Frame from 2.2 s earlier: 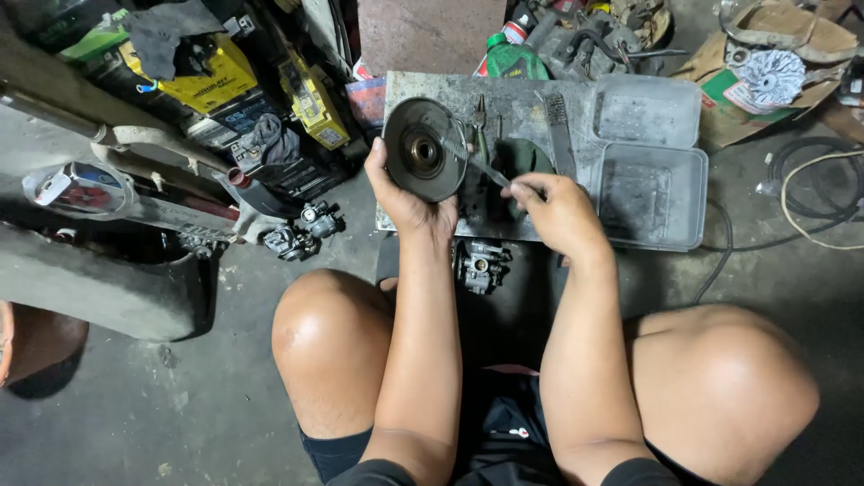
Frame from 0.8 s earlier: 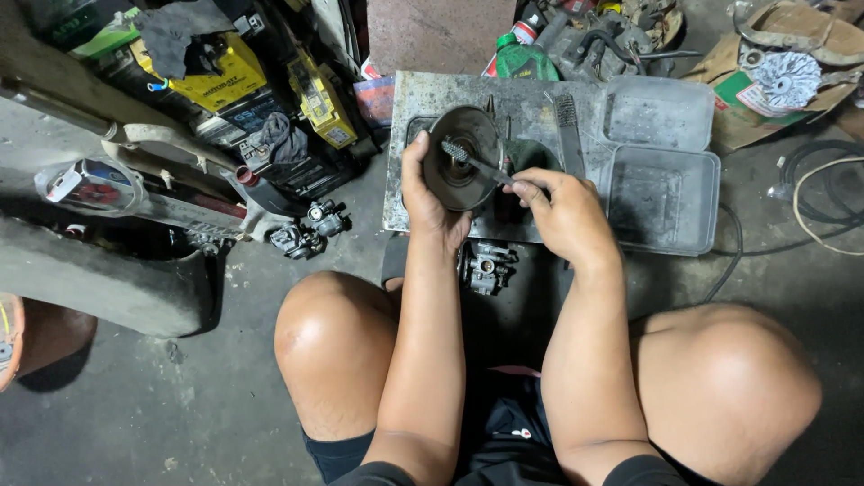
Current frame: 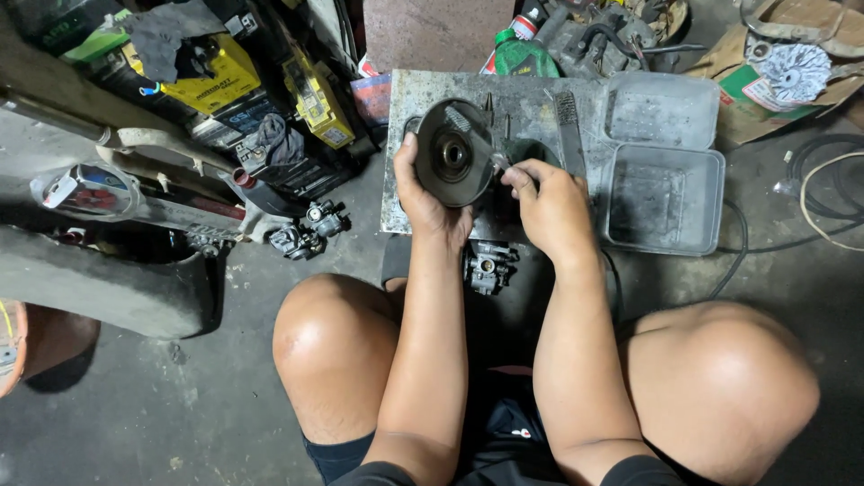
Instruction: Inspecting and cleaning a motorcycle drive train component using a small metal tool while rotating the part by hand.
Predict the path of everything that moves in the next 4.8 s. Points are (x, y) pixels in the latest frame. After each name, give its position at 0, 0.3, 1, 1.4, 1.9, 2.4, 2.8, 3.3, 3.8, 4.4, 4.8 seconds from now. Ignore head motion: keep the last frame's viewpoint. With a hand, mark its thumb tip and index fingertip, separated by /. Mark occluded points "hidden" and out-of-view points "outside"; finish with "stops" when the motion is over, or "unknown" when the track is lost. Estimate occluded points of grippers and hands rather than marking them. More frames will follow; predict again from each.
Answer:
metal pulley disc with shaft: (454, 154) (440, 153) (444, 151) (443, 153) (431, 148) (433, 150) (412, 149) (394, 148) (416, 152) (408, 150) (419, 153)
small wire brush with green handle: (493, 157) (497, 158) (487, 164) (490, 163) (488, 169) (483, 158) (474, 186) (469, 195) (465, 163) (483, 158) (453, 170)
left hand: (403, 140)/(427, 131) (390, 141)/(414, 128) (392, 139)/(419, 129) (394, 136)/(421, 126) (394, 130)/(403, 137) (394, 135)/(398, 132) (385, 153)/(360, 132) (367, 165)/(342, 131) (364, 152)/(378, 126) (358, 154)/(373, 123) (368, 153)/(383, 124)
right hand: (513, 170)/(502, 181) (519, 175)/(507, 187) (510, 182)/(497, 193) (514, 179)/(502, 190) (512, 190)/(503, 204) (505, 181)/(494, 193) (500, 203)/(493, 219) (497, 207)/(490, 225) (482, 176)/(473, 184) (506, 178)/(490, 194) (475, 183)/(471, 192)

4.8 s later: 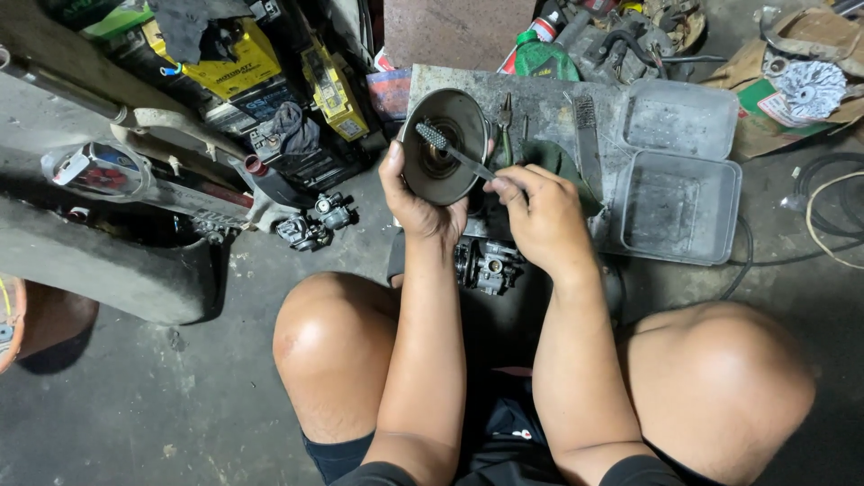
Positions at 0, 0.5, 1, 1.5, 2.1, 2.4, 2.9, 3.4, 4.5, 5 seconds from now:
small wire brush with green handle: (475, 166) (496, 170) (496, 165) (493, 184) (492, 166) (485, 183) (497, 161) (504, 183) (498, 194) (492, 198)
left hand: (393, 144)/(409, 116) (389, 142)/(402, 123) (395, 146)/(404, 121) (395, 150)/(395, 125) (374, 152)/(394, 123) (388, 147)/(400, 124) (386, 151)/(398, 126) (424, 167)/(392, 114) (394, 165)/(391, 111) (385, 160)/(404, 116)
right hand: (497, 180)/(492, 189) (520, 194)/(511, 204) (518, 188)/(508, 206) (509, 200)/(502, 227) (510, 183)/(502, 188) (501, 201)/(495, 224) (520, 180)/(503, 195) (526, 199)/(515, 218) (522, 206)/(511, 219) (515, 208)/(515, 236)

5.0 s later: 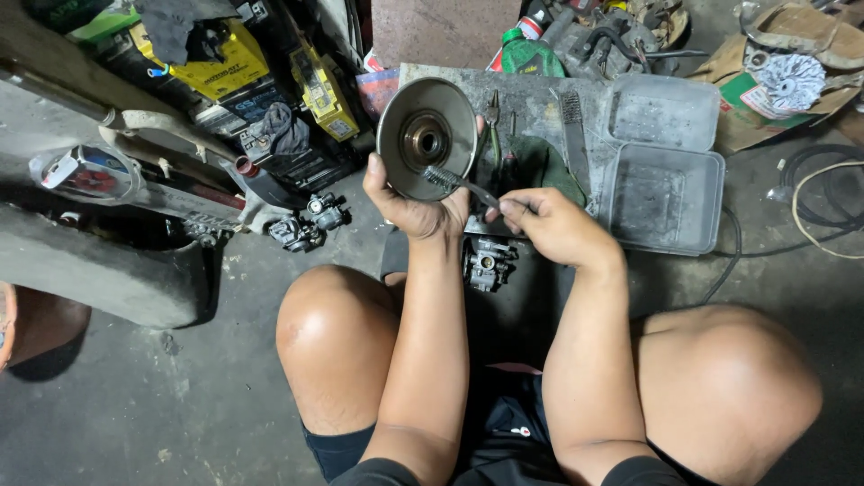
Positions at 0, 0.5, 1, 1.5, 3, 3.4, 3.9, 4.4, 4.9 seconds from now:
small wire brush with green handle: (481, 194) (500, 175) (505, 155) (474, 192) (493, 192) (511, 175) (512, 177) (512, 164) (512, 160)
left hand: (371, 158)/(389, 113) (378, 147)/(400, 109) (388, 145)/(400, 107) (366, 154)/(372, 107) (395, 166)/(377, 103) (387, 165)/(374, 108) (384, 165)/(375, 117) (383, 165)/(371, 122) (388, 161)/(370, 122)
right hand: (504, 205)/(504, 233) (526, 188)/(520, 187) (521, 167)/(512, 168) (490, 197)/(480, 200) (515, 198)/(504, 195) (535, 193)/(525, 187) (537, 195)/(530, 190) (535, 185)/(526, 182) (534, 179)/(528, 173)

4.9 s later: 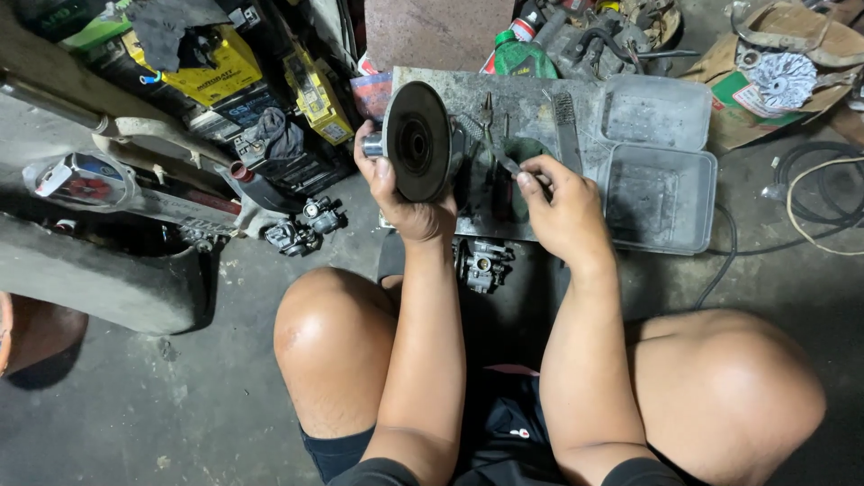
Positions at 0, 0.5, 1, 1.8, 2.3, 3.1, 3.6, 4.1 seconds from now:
metal pulley disc with shaft: (416, 142) (421, 140) (420, 141) (395, 139) (391, 136) (394, 138) (408, 142) (435, 142)
small wire brush with green handle: (505, 161) (504, 159) (489, 163) (502, 154) (485, 172) (488, 170) (472, 162) (502, 179)
left hand: (383, 163)/(365, 125) (385, 159)/(370, 121) (383, 160)/(371, 121) (351, 157)/(351, 123) (351, 152)/(349, 119) (347, 152)/(354, 119) (352, 150)/(375, 122) (375, 145)/(402, 117)
right hand: (527, 179)/(521, 174) (523, 177)/(518, 169) (511, 179)/(503, 173) (515, 168)/(518, 163) (500, 181)/(499, 180) (500, 179)/(500, 181) (493, 170)/(494, 176) (522, 187)/(518, 189)

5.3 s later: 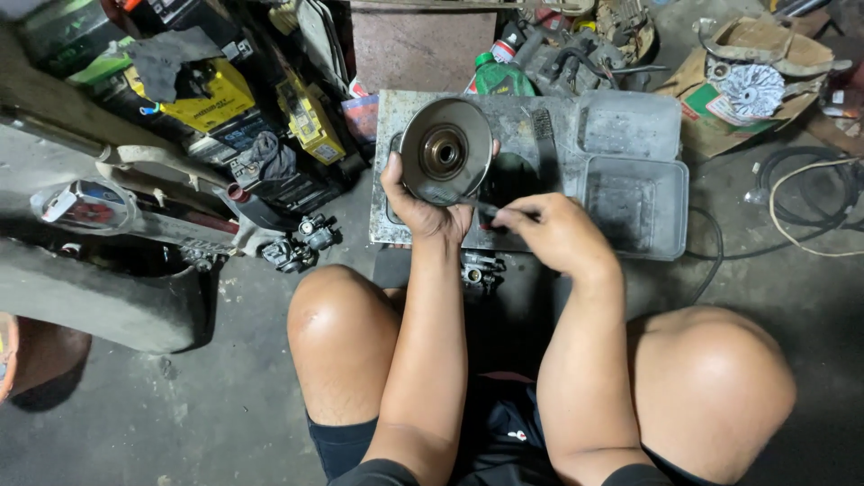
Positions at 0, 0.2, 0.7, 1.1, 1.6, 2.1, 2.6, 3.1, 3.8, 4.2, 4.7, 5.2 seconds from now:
metal pulley disc with shaft: (445, 151) (443, 147) (435, 123) (412, 82) (424, 63) (436, 79) (423, 86) (408, 94) (404, 107) (414, 109) (413, 111) (408, 115)
small wire brush with green handle: (489, 211) (505, 182) (487, 144) (470, 136) (482, 122) (449, 160) (472, 166) (458, 168) (450, 164) (473, 147) (457, 167) (458, 186)
left hand: (387, 147)/(420, 122) (387, 145)/(416, 122) (391, 122)/(396, 107) (391, 69)/(363, 65) (427, 74)/(375, 23) (449, 94)/(385, 38) (426, 100)/(370, 51) (390, 114)/(359, 68) (367, 118)/(362, 87) (382, 119)/(369, 85) (384, 119)/(372, 93) (377, 126)/(366, 95)
right hand: (505, 219)/(502, 221) (528, 195)/(524, 200) (503, 158)/(493, 170) (481, 146)/(473, 157) (493, 135)/(493, 146) (450, 167)/(442, 180) (482, 180)/(484, 193) (471, 181)/(461, 197) (461, 177)/(462, 172) (481, 166)/(482, 161) (470, 187)/(465, 194) (472, 202)/(463, 217)

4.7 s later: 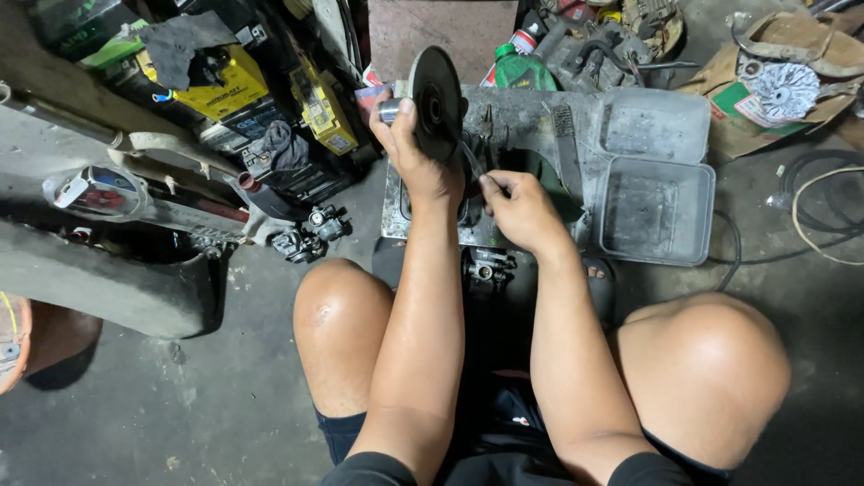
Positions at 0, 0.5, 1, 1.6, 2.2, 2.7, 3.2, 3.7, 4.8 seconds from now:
metal pulley disc with shaft: (432, 105) (427, 109) (414, 117) (420, 114) (431, 118) (415, 115) (393, 115) (396, 122) (406, 125)
small wire brush with green handle: (474, 163) (474, 182) (458, 188) (500, 133) (496, 181) (492, 179) (488, 164) (458, 175) (467, 167)
left hand: (403, 113)/(391, 87) (396, 120)/(385, 88) (378, 129)/(373, 99) (427, 131)/(362, 74) (449, 142)/(378, 73) (415, 139)/(362, 75) (347, 124)/(356, 94) (355, 135)/(356, 107) (382, 135)/(360, 107)
right hand: (487, 184)/(481, 190) (489, 199)/(479, 214) (471, 200)/(477, 221) (510, 156)/(508, 159) (495, 188)/(497, 183) (501, 187)/(503, 176) (487, 159)/(489, 155) (476, 190)/(473, 190) (480, 187)/(479, 193)

